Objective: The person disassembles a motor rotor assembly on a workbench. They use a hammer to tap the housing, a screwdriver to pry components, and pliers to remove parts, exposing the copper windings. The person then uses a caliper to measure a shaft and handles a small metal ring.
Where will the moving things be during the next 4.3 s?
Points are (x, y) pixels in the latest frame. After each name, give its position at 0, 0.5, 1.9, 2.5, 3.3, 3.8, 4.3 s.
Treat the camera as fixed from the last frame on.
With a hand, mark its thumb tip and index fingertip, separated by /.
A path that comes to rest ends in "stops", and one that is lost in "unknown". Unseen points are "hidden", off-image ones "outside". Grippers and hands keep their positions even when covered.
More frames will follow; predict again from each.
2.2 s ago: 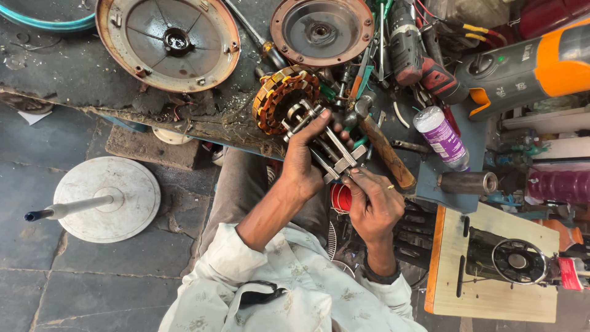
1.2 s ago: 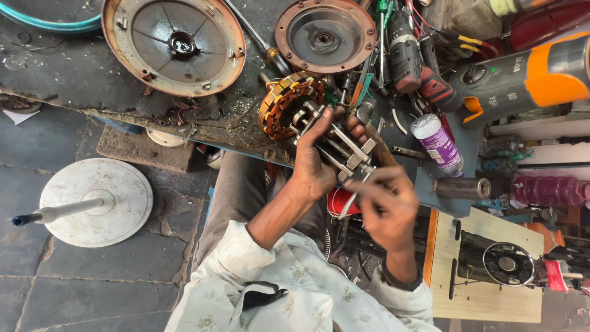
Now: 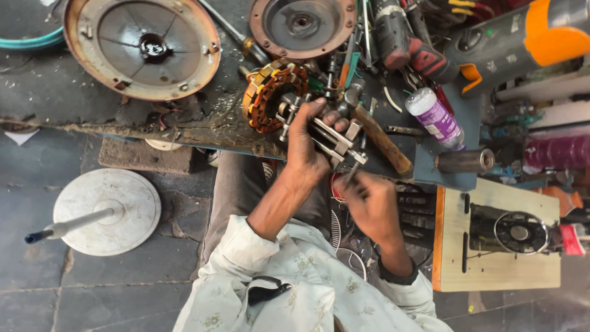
steel bearing puller: (323, 135) (357, 128) (383, 127) (349, 115) (355, 123) (310, 156) (359, 151)
copper-wound motor stator with shaft: (275, 95) (280, 91) (256, 80) (255, 64) (257, 91) stops
small metal ring bearing: hidden hidden hidden hidden hidden (300, 139) (393, 107)
left hand: (319, 99)/(321, 113) (319, 100)/(316, 112) (311, 103)/(309, 115) (314, 97)/(312, 109) (325, 106)/(326, 116) (317, 175)/(312, 168) (347, 162)/(340, 157)
right hand: (337, 178)/(340, 170) (369, 145)/(384, 117) (337, 192)/(362, 175) (327, 187)/(314, 191) (346, 175)/(350, 169) (310, 154)/(308, 120) (396, 117)/(388, 97)

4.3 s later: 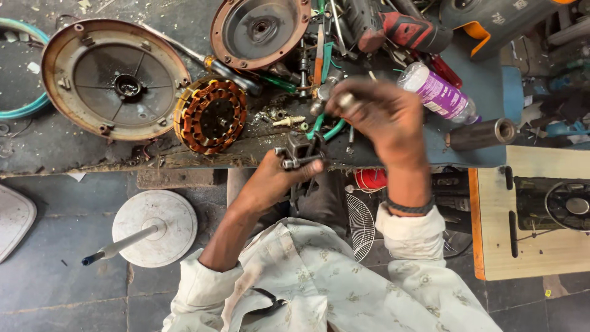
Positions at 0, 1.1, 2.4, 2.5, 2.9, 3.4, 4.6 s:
steel bearing puller: (302, 161) (270, 131) stops
copper-wound motor stator with shaft: (211, 115) (211, 115) (202, 117) (205, 118) (202, 108) (355, 117) (371, 134)
small metal ring bearing: (346, 101) (362, 94) (362, 94) (362, 94) (362, 94) hidden hidden
left hand: (320, 164)/(318, 157) (267, 140)/(254, 112) (191, 139)/(180, 129) (193, 139)/(182, 129) (195, 110)/(182, 117) (346, 174)/(346, 129) outside
right hand: (348, 113)/(339, 92) (268, 135)/(268, 112) (298, 131)/(286, 116) (297, 132)/(288, 115) (287, 175)/(309, 114) (298, 175)/(418, 94) (338, 131)/(331, 117)

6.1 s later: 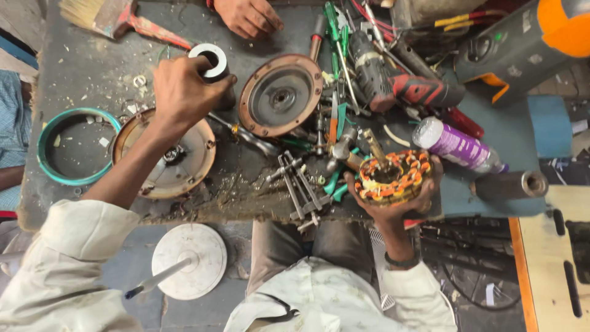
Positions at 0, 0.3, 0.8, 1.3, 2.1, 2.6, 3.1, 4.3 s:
copper-wound motor stator with shaft: (392, 178) (405, 175) (353, 163) (224, 80) (182, 97) (199, 107) stops
thick dark steel pipe sleeve: (215, 77) (202, 96) (154, 198) stops
left hand: (230, 78)/(213, 69) (219, 93)/(192, 62) (317, 224)/(325, 198) (248, 130)/(240, 108) (232, 142)/(233, 136) (217, 145)/(200, 125) (207, 156)/(199, 141) (243, 186)/(241, 176)
right hand: (351, 176)/(423, 184) (355, 188)/(444, 168) (331, 227)/(369, 118) (222, 108)/(241, 90) (223, 138)/(199, 67) (315, 156)/(299, 101) (392, 205)/(391, 171) (388, 213)/(390, 182)

